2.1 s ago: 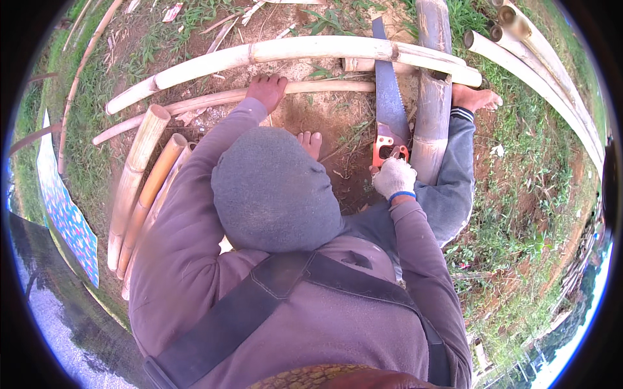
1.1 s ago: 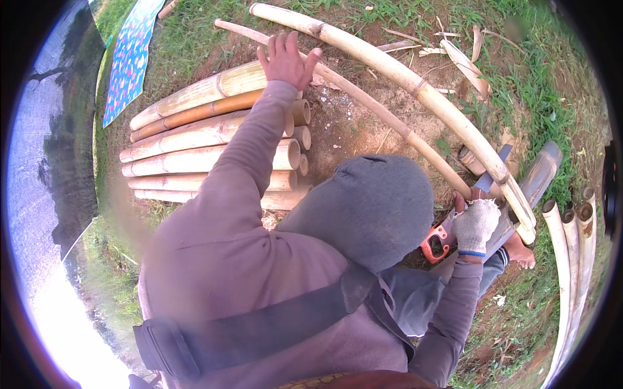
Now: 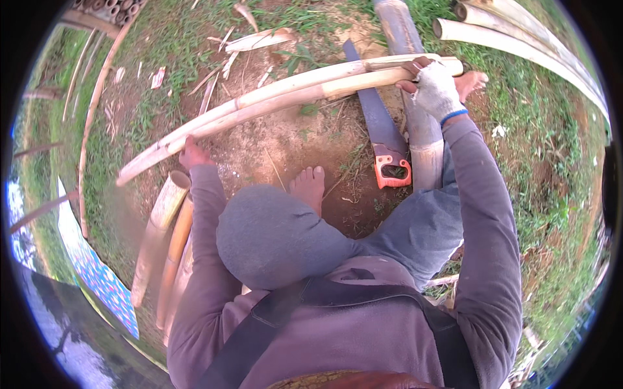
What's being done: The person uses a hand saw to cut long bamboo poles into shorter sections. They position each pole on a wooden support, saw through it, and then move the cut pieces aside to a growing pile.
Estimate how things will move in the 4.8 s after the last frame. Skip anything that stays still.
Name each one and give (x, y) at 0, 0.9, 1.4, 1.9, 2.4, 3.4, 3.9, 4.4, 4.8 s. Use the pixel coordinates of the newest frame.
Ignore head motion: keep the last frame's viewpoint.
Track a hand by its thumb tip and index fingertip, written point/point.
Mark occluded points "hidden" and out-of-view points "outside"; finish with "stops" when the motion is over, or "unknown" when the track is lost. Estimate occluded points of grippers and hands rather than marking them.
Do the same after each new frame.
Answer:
hand saw with orange handle: (381, 124) (381, 124) (370, 124) (435, 188) (475, 126) (457, 105) (456, 102) stops
thin bamboo strip: (268, 105) (318, 78) (296, 81) (293, 80) (291, 82) (294, 80) (294, 82) (248, 45) (268, 76)
left hand: (190, 133)/(191, 137) (295, 106)/(294, 72) (289, 102)/(293, 72) (288, 100)/(293, 68) (290, 100)/(296, 70) (289, 100)/(297, 70) (295, 98)/(296, 70) (271, 52)/(265, 33) (362, 86)/(363, 57)
right hand: (399, 87)/(408, 67) (388, 93)/(395, 76) (372, 194)/(377, 181) (436, 220)/(442, 208) (487, 185)/(491, 169) (474, 149)/(477, 137) (468, 139)/(473, 128) stops

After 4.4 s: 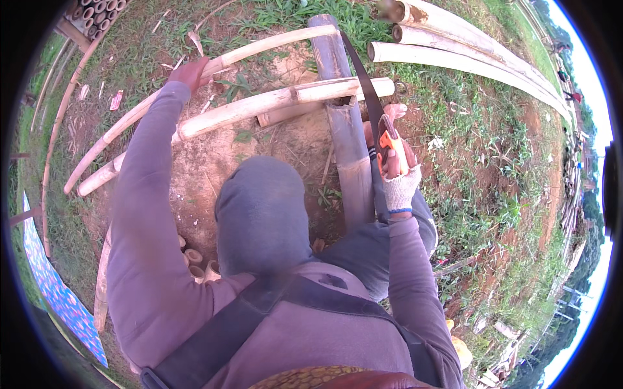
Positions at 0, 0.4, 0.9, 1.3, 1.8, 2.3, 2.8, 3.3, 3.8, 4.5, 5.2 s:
hand saw with orange handle: (376, 112) (375, 113) (387, 109) (385, 99) (384, 98) (385, 96) (385, 91) (382, 88) (380, 84) (390, 125) (389, 119)
thin bamboo strip: (190, 76) (205, 106) (205, 106) (205, 106) (205, 106) (205, 106) (205, 106) (205, 106) hidden hidden hidden
left hand: (212, 81)/(208, 63) (291, 111)/(294, 83) (314, 105)/(310, 85) (312, 104)/(310, 86) (311, 106)/(312, 88) (317, 109)/(315, 90) (317, 101)/(317, 85) (318, 104)/(319, 88) (319, 107)/(319, 90) (317, 107)/(318, 94) (319, 107)/(318, 101)
right hand: (390, 150)/(396, 139) (390, 151)/(399, 139) (400, 151)/(409, 140) (396, 137)/(403, 127) (398, 137)/(406, 128) (401, 135)/(409, 127) (401, 130)/(410, 118) (397, 124)/(406, 114) (395, 125)/(405, 114) (403, 172)/(414, 158) (401, 167)/(412, 154)

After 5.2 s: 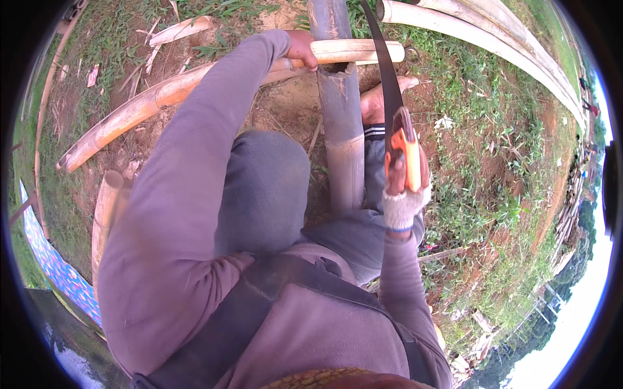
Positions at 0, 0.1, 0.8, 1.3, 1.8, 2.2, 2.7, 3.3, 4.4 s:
hand saw with orange handle: (392, 97) (388, 69) (397, 110) (397, 115) (392, 116) (390, 105) (390, 114) (388, 69) (390, 83)
thick pale bamboo pole: (201, 80) (198, 80) (206, 76) (206, 78) (206, 75) (204, 75) (205, 74) (213, 73) (209, 71)
left hand: (310, 70)/(311, 61) (309, 67)/(310, 56) (309, 65)/(308, 45) stops
right hand: (398, 158)/(415, 143) (398, 126)/(416, 111) (400, 171)/(418, 155) (404, 174)/(418, 158) (395, 169)/(414, 153) (394, 161)/(411, 147) (390, 171)/(407, 156) (394, 119)/(411, 106) (394, 143)/(413, 129)

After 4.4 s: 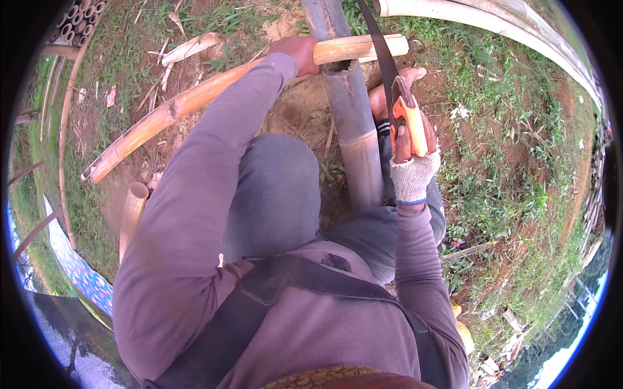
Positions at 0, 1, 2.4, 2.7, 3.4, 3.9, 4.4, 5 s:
hand saw with orange handle: (389, 74) (392, 109) (391, 103) (396, 109) (392, 102) (391, 110) (388, 81) (391, 104)
right hand: (402, 134)/(420, 118) (400, 168)/(417, 153) (401, 168)/(419, 150) (405, 173)/(418, 158) (398, 164)/(412, 151) (395, 170)/(409, 158) (394, 134)/(413, 120) (397, 165)/(413, 149)

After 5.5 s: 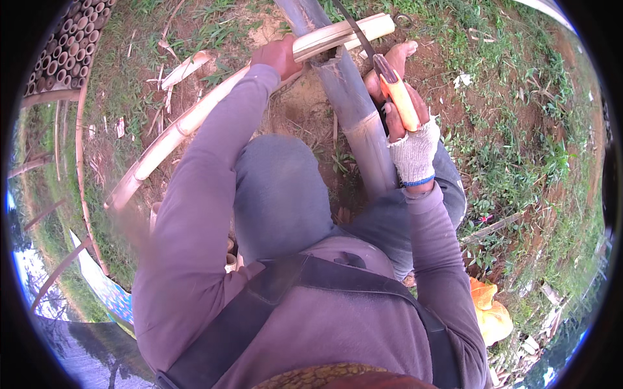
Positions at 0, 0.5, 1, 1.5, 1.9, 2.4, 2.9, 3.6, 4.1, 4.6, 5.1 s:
hand saw with orange handle: (371, 53) (381, 75) (387, 90) (369, 55) (367, 51) (383, 91) (410, 79) (411, 113) (409, 153) stops
thick pale bamboo pole: (220, 94) (216, 98) (219, 98) (216, 104) (214, 102) (212, 103) (215, 98) (142, 276) (156, 296) (170, 291) (160, 292)
left hand: (300, 66)/(291, 47) (298, 67)/(294, 50) (300, 69)/(297, 53) (300, 69)/(296, 51) (297, 67)/(293, 51) (297, 68)/(293, 51) (298, 68)/(295, 50) (295, 157)/(290, 93) (189, 174)/(183, 162) (170, 271)/(160, 260) (171, 235)/(158, 231)
right hand: (394, 108)/(406, 89) (397, 133)/(409, 110) (398, 153)/(410, 134) (381, 110)/(401, 91) (382, 108)/(395, 89) (396, 152)/(410, 133) (414, 133)/(432, 117) (361, 117)/(322, 73) (323, 113)/(287, 81) (370, 128)/(370, 105) (354, 149)/(358, 130)

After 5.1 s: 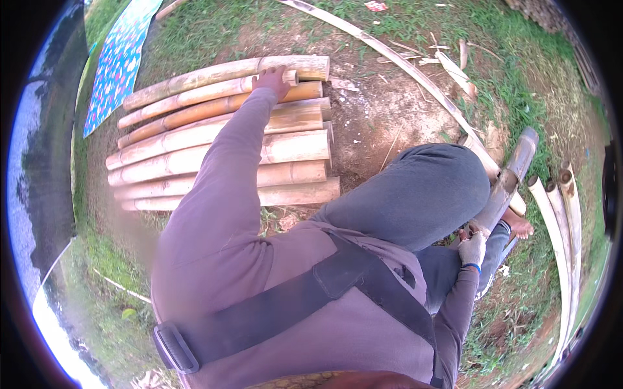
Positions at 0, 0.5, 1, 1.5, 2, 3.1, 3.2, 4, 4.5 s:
left hand: (281, 86)/(276, 68) (314, 64)/(315, 46) unknown
right hand: (461, 228)/(471, 223) (470, 207)/(477, 205) unknown

